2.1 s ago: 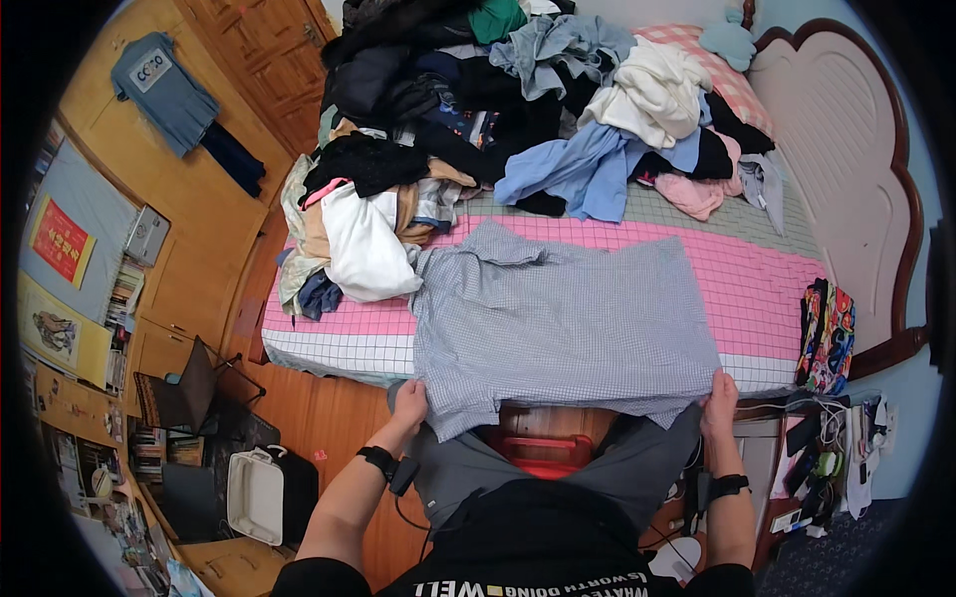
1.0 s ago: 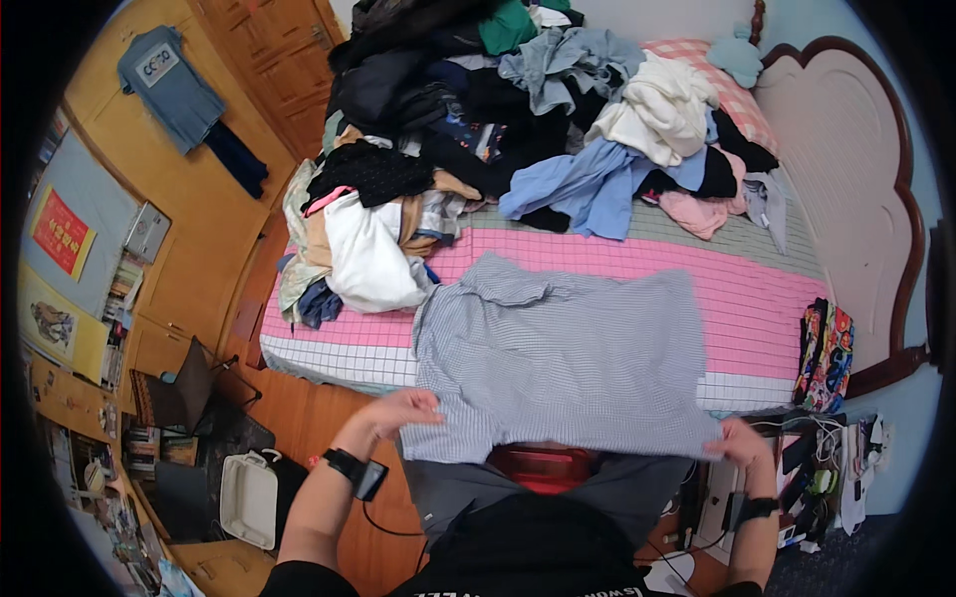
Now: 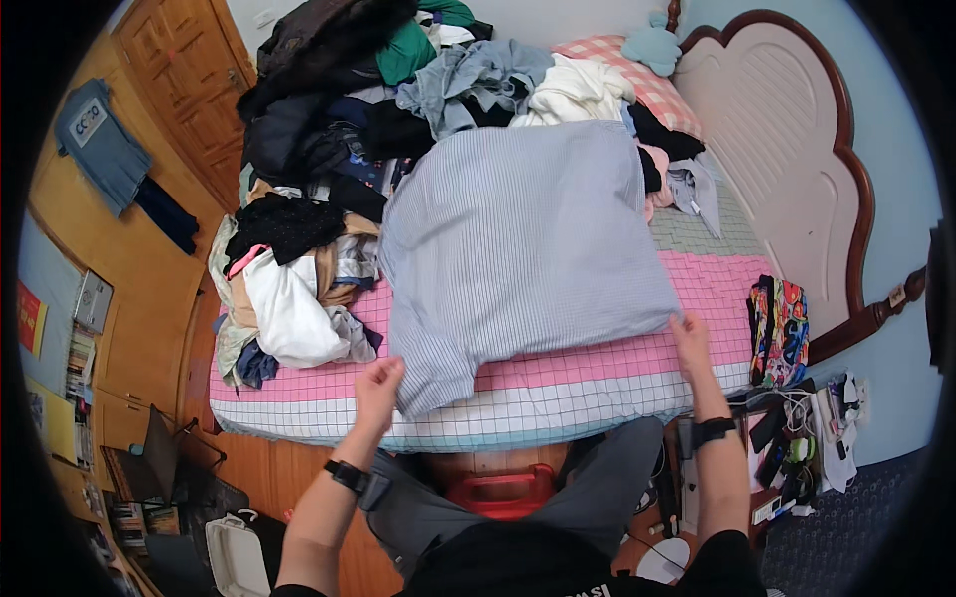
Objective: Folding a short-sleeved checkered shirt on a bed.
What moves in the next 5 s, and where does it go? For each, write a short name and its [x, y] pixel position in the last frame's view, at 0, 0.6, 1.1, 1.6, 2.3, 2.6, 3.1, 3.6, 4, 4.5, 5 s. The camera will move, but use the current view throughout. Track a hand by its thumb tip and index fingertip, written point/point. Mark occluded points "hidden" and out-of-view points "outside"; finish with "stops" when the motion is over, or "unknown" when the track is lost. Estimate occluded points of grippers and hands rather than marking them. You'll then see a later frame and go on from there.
short-sleeved checkered shirt: [520, 246] [529, 325] [532, 325] [529, 328] [518, 334] [519, 337] [510, 336] [515, 334] [512, 336] [517, 333] [511, 340]
left hand: [401, 365]/[400, 360] [432, 431]/[428, 427] [434, 442]/[429, 450] [432, 440]/[418, 444] [387, 386]/[378, 384] [403, 312]/[392, 306] [383, 311]/[376, 307] [441, 384]/[417, 341] [432, 346]/[416, 323] [419, 253]/[419, 242] [445, 333]/[447, 306]
right hand: [670, 318]/[668, 320] [670, 387]/[671, 393] [495, 412]/[489, 386] [673, 384]/[688, 365] [667, 354]/[676, 359] [652, 296]/[665, 291] [643, 300]/[661, 293] [494, 355]/[489, 328] [629, 290]/[647, 276] [623, 294]/[647, 279] [621, 291]/[646, 276]

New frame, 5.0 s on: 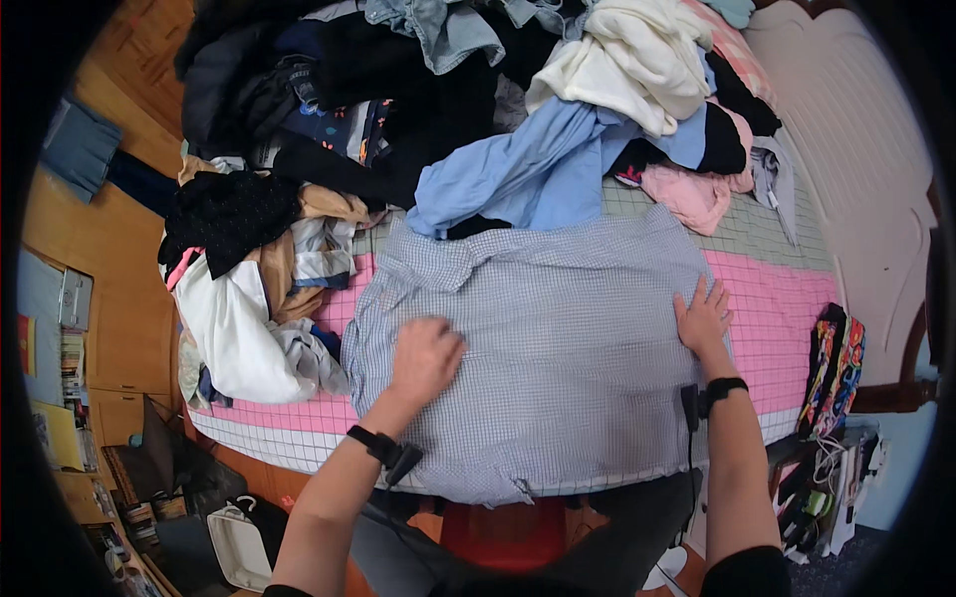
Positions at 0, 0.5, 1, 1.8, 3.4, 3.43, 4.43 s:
short-sleeved checkered shirt: [535, 358] [540, 359] [544, 354] [553, 368] [544, 332] [545, 340] [532, 370]
left hand: [447, 348]/[450, 313] [454, 360]/[423, 288] [488, 499]/[501, 466] [429, 497]/[447, 483] [396, 402]/[388, 415] [394, 409]/[385, 422] [452, 446]/[441, 408]
right hand: [678, 297]/[708, 279] [589, 344]/[602, 303] [549, 467]/[542, 426] [713, 440]/[714, 429] [717, 356]/[720, 362] [717, 360]/[720, 365] [634, 405]/[643, 366]

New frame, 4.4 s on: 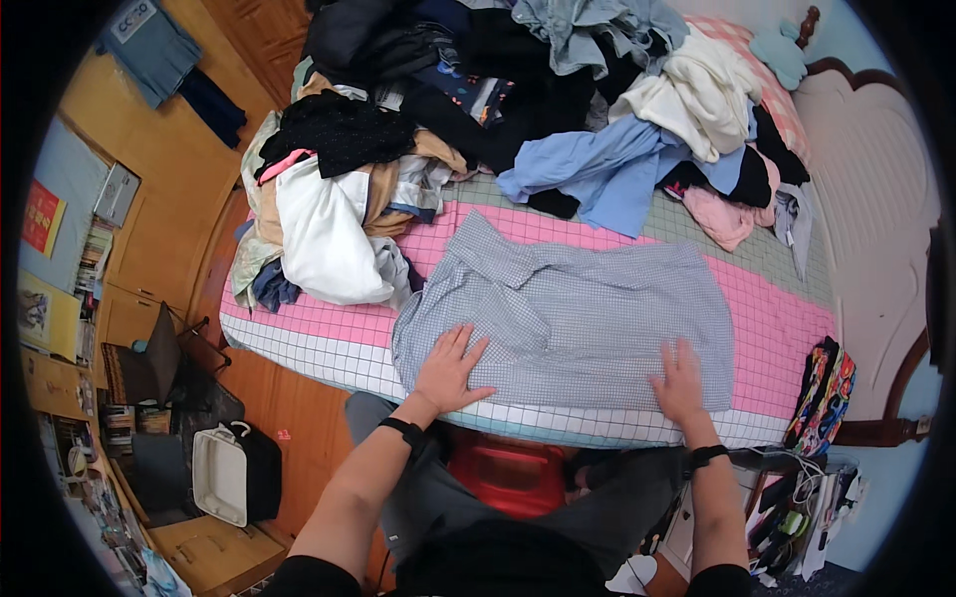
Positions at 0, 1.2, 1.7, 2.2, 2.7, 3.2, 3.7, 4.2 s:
short-sleeved checkered shirt: [571, 325] [558, 324] [564, 325] [578, 332] [557, 320] [564, 348] stops
left hand: [489, 380]/[488, 342] [483, 368]/[479, 359] [506, 381]/[508, 346] [476, 269]/[483, 249] [489, 195]/[483, 192] [479, 373]/[490, 359] [450, 271]/[450, 291] [446, 279]/[445, 295]
right hand: [647, 378]/[660, 345] [536, 391]/[536, 383] [579, 386]/[577, 351] [699, 278]/[711, 282] [695, 254]/[701, 254] [727, 330]/[737, 312] [701, 310]/[705, 322] [716, 317]/[723, 320]

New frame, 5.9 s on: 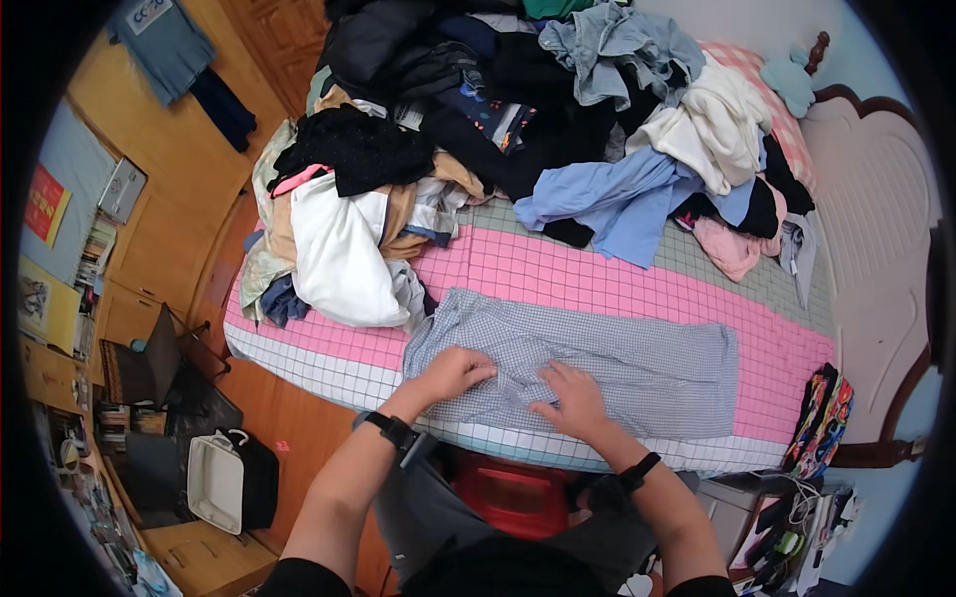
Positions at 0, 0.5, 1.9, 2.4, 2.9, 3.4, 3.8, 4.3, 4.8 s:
short-sleeved checkered shirt: [575, 367] [570, 371] [573, 370] [591, 372] [607, 369] [589, 371] [575, 370] [538, 366] [539, 370]
left hand: [488, 378]/[490, 370] [491, 316]/[481, 303] [505, 373]/[495, 341] [511, 390]/[504, 344] [534, 401]/[533, 357] [650, 403]/[651, 357] [662, 365]/[659, 348] [551, 357]/[547, 351] [580, 310]/[564, 291]
right hand: [536, 403]/[543, 370] [550, 341]/[561, 332] [559, 355]/[574, 334] [644, 370]/[665, 339] [731, 426]/[742, 434] [707, 410]/[702, 400] [669, 400]/[682, 377] [550, 439]/[555, 405] [598, 396]/[621, 363]

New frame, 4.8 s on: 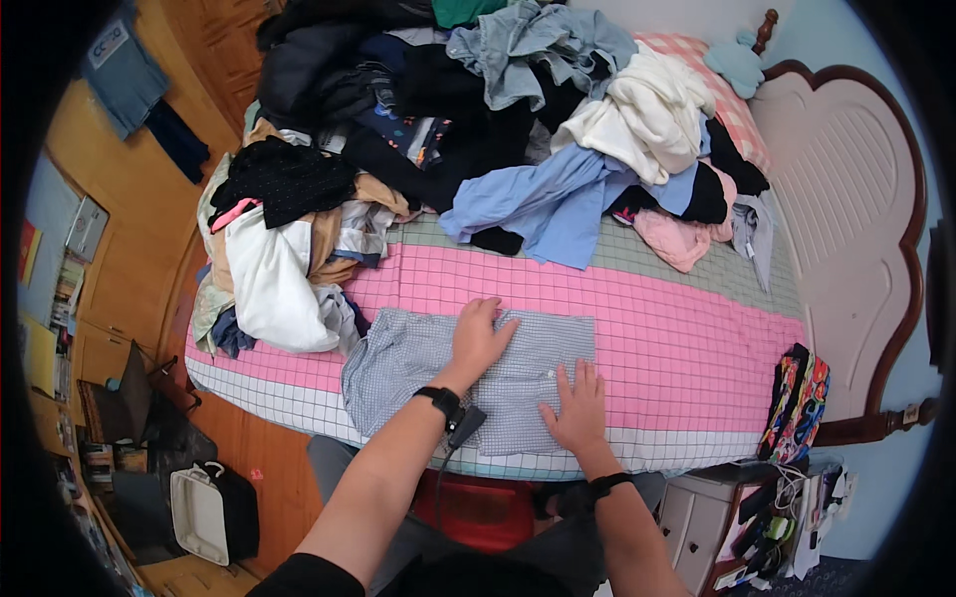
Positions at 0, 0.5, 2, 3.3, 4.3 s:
short-sleeved checkered shirt: [478, 382] [477, 381] [475, 382] [413, 374] [409, 372]
left hand: [513, 318]/[495, 300] [497, 305]/[490, 314] [525, 384]/[505, 340] [356, 385]/[351, 377] [363, 380]/[365, 386]
right hand: [544, 403]/[565, 367] [541, 406]/[562, 369] [591, 408]/[608, 394] [384, 436]/[381, 421] [419, 426]/[406, 401]

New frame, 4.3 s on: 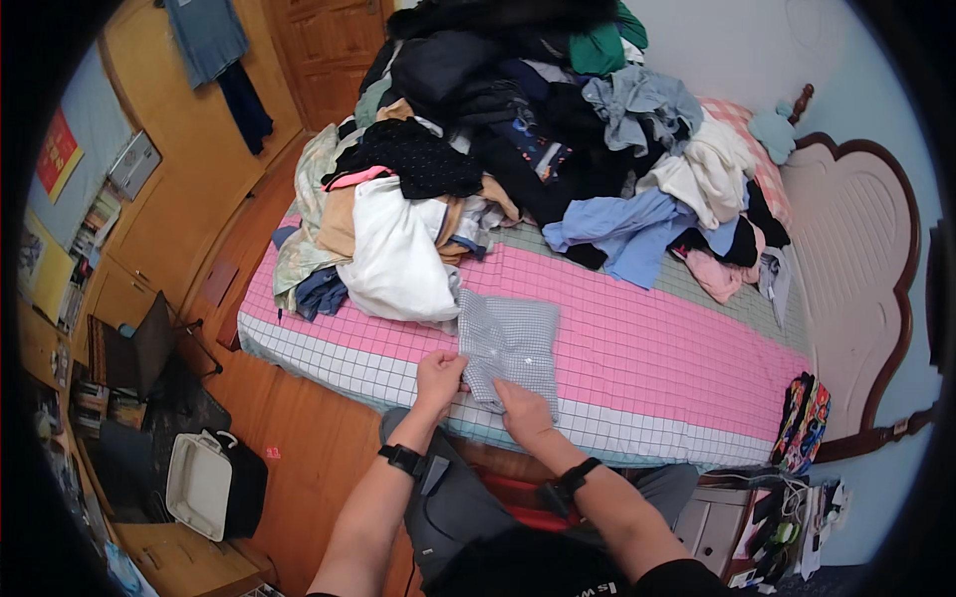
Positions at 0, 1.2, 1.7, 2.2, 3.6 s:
short-sleeved checkered shirt: [508, 354] [574, 412] [578, 413] stops
left hand: [466, 355]/[464, 361] [531, 403]/[511, 398] [563, 378]/[557, 371] [555, 374]/[559, 367] [563, 367]/[560, 366]
right hand: [504, 407]/[498, 380] [615, 418]/[630, 408] [611, 380]/[618, 372] [617, 375]/[618, 368] [619, 382]/[624, 381]

